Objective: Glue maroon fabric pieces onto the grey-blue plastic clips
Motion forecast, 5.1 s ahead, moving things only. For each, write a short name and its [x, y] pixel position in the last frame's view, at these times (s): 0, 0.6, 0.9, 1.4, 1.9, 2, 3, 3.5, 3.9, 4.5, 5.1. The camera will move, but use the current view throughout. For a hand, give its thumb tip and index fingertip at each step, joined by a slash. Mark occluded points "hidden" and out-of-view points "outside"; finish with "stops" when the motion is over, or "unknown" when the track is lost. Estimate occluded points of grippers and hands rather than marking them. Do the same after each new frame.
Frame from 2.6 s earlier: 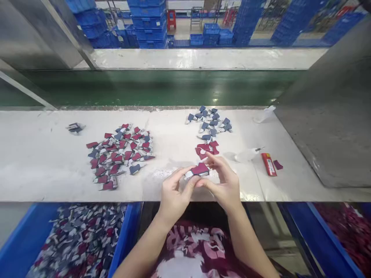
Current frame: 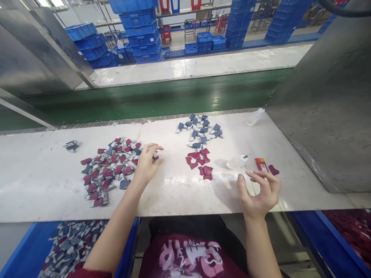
clear glue bottle: [237, 162] [237, 162] [238, 163] [253, 174] [243, 193] [221, 189] [203, 181] [207, 182] [207, 185] [200, 181] [204, 181]
clip with maroon fabric: [155, 157] [155, 143] [151, 141] stops
grey-blue plastic clip: [196, 145] [196, 145] [196, 145] [191, 141] [178, 174] stops
left hand: [160, 158]/[163, 152] [158, 143]/[159, 142] [188, 146]/[188, 139] [192, 144]/[193, 142] [180, 177]/[178, 175] stops
right hand: [239, 175]/[246, 174] [229, 174]/[232, 167] [221, 175]/[224, 163] [233, 175]/[241, 173] [232, 188]/[232, 174] [209, 183]/[212, 175] [191, 176]/[194, 172] [196, 176]/[197, 173] [194, 178]/[196, 178] [187, 177]/[189, 175] [190, 175]/[193, 173]

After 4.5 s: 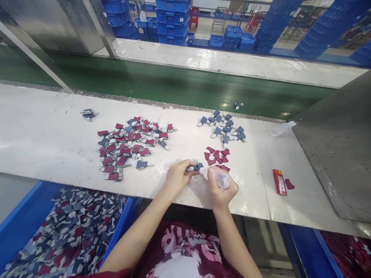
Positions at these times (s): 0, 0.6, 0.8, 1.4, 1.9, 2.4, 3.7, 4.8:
clear glue bottle: [219, 178] [222, 178] [244, 176] [260, 172] [261, 164] stops
grey-blue plastic clip: [197, 167] [197, 167] [198, 169] [199, 166] [199, 166] [199, 166] [206, 173] [209, 175]
maroon fabric piece: hidden hidden hidden hidden [227, 168] [225, 169] [208, 176] [212, 179]
grey-blue plastic clip: [238, 105] [238, 105] [238, 105] [238, 105] [223, 96] hidden hidden hidden
left hand: [197, 171]/[197, 166] [197, 172]/[196, 165] [197, 174]/[196, 168] [210, 107]/[210, 106] [216, 100]/[213, 96] [212, 145]/[210, 139] [204, 178]/[204, 169] [209, 181]/[207, 171]
right hand: [209, 171]/[210, 169] [213, 169]/[214, 168] [239, 168]/[239, 167] [258, 168]/[294, 171] [229, 172]/[233, 165] [228, 169]/[223, 167] [214, 176]/[213, 176] [218, 179]/[217, 174]

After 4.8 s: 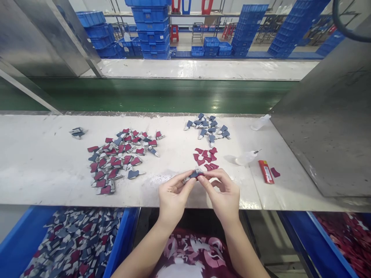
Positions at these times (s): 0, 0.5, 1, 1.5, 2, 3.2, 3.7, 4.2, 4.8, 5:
grey-blue plastic clip: [195, 175] [200, 177] [199, 178] [198, 181] [197, 178] [198, 176] [194, 175] [175, 173] [153, 170] [153, 170]
grey-blue plastic clip: [203, 134] [203, 134] [203, 134] [203, 134] [203, 134] [203, 134] [203, 134] [203, 134] [199, 130] [194, 154]
left hand: [195, 180]/[193, 170] [200, 184]/[200, 174] [198, 184]/[197, 175] [198, 187]/[197, 177] [198, 187]/[197, 176] [199, 181]/[196, 174] [196, 180]/[196, 174] [156, 152]/[161, 149] [196, 132]/[197, 128] [189, 151]/[193, 152]
right hand: [202, 177]/[202, 172] [207, 178]/[200, 171] [204, 183]/[200, 166] [203, 184]/[200, 170] [200, 178]/[196, 169] [217, 171]/[195, 172] [201, 173]/[195, 172] [231, 169]/[232, 161] [233, 168]/[238, 156] [225, 173]/[242, 163]

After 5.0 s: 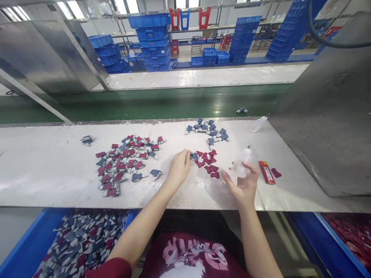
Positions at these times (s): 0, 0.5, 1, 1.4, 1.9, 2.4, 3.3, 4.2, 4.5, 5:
clear glue bottle: [243, 162] [224, 178] [212, 174] [213, 174] [216, 176] [215, 177] [211, 177] [211, 177] [240, 165] [249, 162]
grey-blue plastic clip: [193, 156] [190, 173] [191, 173] [191, 174] [191, 174] [191, 174] [190, 174] [191, 174] [194, 175] [191, 171]
grey-blue plastic clip: [242, 110] [242, 110] [242, 110] [242, 110] [242, 110] [242, 110] [242, 110] [242, 110] [242, 110] [184, 109]
left hand: [189, 154]/[193, 155] [191, 178]/[191, 172] [190, 178]/[190, 174] [191, 178]/[189, 174] [192, 179]/[190, 174] [192, 179]/[190, 173] [193, 178]/[190, 173] [192, 178]/[189, 173] [196, 181]/[193, 171] [184, 117]/[182, 111]
right hand: [224, 173]/[240, 163] [215, 174]/[217, 168] [205, 174]/[207, 169] [205, 173]/[207, 169] [209, 173]/[210, 170] [208, 174]/[208, 173] [203, 175]/[205, 172] [205, 175]/[205, 174] [235, 165]/[247, 168] [231, 168]/[237, 161]

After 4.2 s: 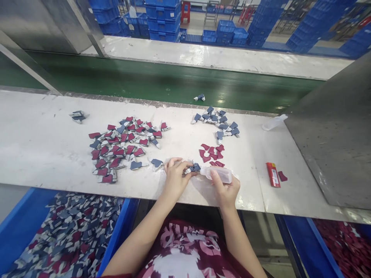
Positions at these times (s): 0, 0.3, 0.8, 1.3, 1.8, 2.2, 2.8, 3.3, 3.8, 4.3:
clear glue bottle: [217, 175] [251, 166] [259, 164] stops
grey-blue plastic clip: [194, 168] [198, 169] [195, 166] [195, 166] [195, 166] [197, 169] [205, 176] [207, 177] [206, 179] [211, 183]
maroon fabric piece: hidden [220, 171] [220, 171] [225, 172] [226, 184] [232, 205] [208, 179] stops
grey-blue plastic clip: [199, 97] [199, 97] [193, 93] [196, 104] [198, 127] stops
left hand: [195, 172]/[193, 167] [199, 176]/[197, 165] [192, 103]/[191, 95] [194, 104]/[199, 102] [191, 171]/[195, 156] [193, 170]/[195, 167] [200, 181]/[201, 174] [204, 186]/[202, 175] [205, 184]/[201, 176] [207, 191]/[207, 185]
right hand: [211, 172]/[211, 170] [246, 166]/[258, 170] [240, 168]/[248, 161] [220, 169]/[221, 171] [221, 202]/[224, 181] [240, 209]/[233, 204] [214, 180]/[215, 181] [212, 181]/[214, 180] [211, 185]/[212, 182] [219, 182]/[209, 176]

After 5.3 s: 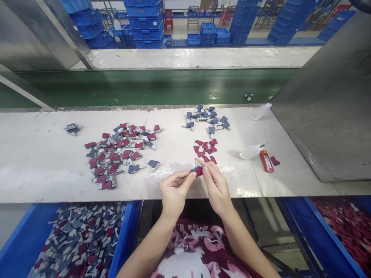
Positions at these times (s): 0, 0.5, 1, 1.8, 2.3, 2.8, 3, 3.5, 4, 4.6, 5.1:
grey-blue plastic clip: [197, 170] [197, 170] [196, 173] [198, 179] [196, 177] [196, 177] [193, 176] [162, 147] hidden hidden hidden
maroon fabric piece: [199, 172] [198, 174] [199, 171] [199, 177] [199, 178] [198, 178] [195, 177] [165, 148] hidden hidden hidden
pile of maroon-covered clips: [115, 152] [115, 152] [115, 152] [115, 152] [115, 152] [115, 152] [115, 152] [115, 152] [107, 158] [47, 243] hidden
left hand: [196, 174]/[193, 169] [197, 175]/[194, 170] [196, 177]/[197, 169] [197, 180]/[199, 175] [201, 179]/[199, 175] [200, 179]/[197, 171] [198, 177]/[196, 171] [165, 147]/[166, 143] [137, 145]/[139, 135] [41, 230]/[55, 212] [177, 102]/[175, 96]
right hand: [203, 169]/[194, 160] [199, 167]/[195, 163] [199, 174]/[195, 160] [201, 179]/[200, 178] [208, 178]/[204, 188] [204, 177]/[202, 185] [202, 175]/[199, 178] [169, 184]/[175, 151] [136, 176]/[129, 137] [71, 270]/[36, 235] [251, 174]/[256, 168]

